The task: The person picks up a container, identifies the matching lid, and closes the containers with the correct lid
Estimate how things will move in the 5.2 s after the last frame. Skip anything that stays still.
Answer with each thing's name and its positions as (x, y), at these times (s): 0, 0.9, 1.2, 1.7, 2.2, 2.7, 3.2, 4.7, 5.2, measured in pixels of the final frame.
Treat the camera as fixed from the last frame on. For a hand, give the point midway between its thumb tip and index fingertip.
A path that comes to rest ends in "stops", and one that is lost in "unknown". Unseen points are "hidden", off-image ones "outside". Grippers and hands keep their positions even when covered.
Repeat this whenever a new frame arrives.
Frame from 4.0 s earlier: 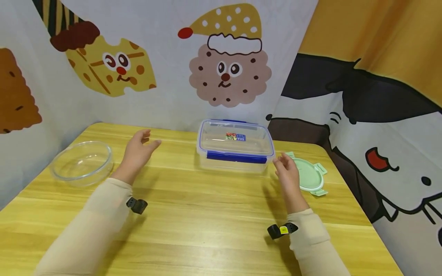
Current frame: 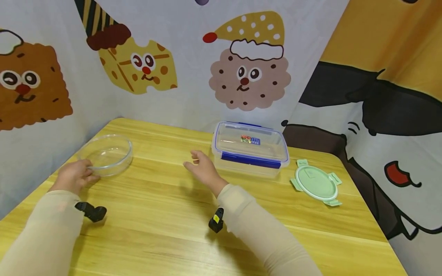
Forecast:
round clear glass bowl: hidden (127, 157) (140, 160) (160, 165) (178, 174) (190, 179) (205, 183) (234, 193) (238, 193)
right hand: (188, 157) (188, 161) (189, 162) (191, 164) (200, 172) (212, 179) (227, 183) (255, 190) (259, 191)

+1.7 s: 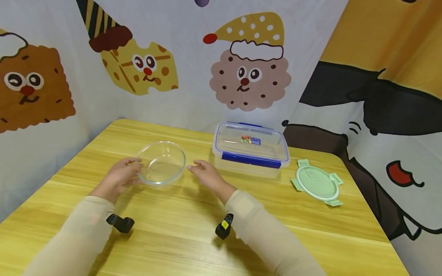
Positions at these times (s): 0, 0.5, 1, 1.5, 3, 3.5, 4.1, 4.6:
round clear glass bowl: (161, 165) (179, 174) (191, 178) (205, 183) (235, 192) (238, 193) stops
left hand: (142, 164) (160, 171) (172, 174) (187, 179) (217, 189) (221, 191) stops
right hand: (191, 164) (200, 172) (213, 179) (227, 182) (255, 190) (259, 191) (260, 192) (264, 191)

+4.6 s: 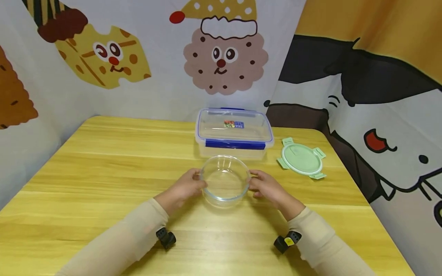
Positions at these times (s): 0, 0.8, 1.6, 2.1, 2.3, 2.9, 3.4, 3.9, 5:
right hand: (250, 175) (282, 160) (321, 153) (333, 157) (335, 161) (327, 165) (325, 167) (324, 168) unknown

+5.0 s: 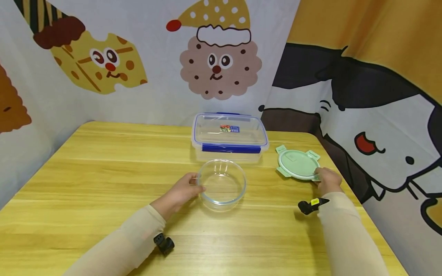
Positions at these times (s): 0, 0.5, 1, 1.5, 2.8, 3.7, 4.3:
round green lid with four tabs: hidden (299, 164) (304, 160) (310, 155) (295, 142) (257, 144) (240, 148)

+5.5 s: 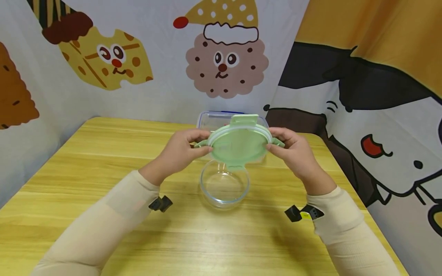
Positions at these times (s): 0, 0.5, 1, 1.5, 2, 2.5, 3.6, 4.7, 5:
round green lid with four tabs: (240, 144) (236, 147) (231, 159) (227, 165) (227, 168) (227, 173) (229, 178) stops
left hand: (215, 144) (213, 149) (208, 162) (207, 171) (206, 177) (207, 184) (206, 191) (204, 182) (205, 183)
right hand: (267, 140) (264, 150) (254, 159) (250, 162) (253, 159) (249, 161) (251, 163) (246, 165) (245, 165)

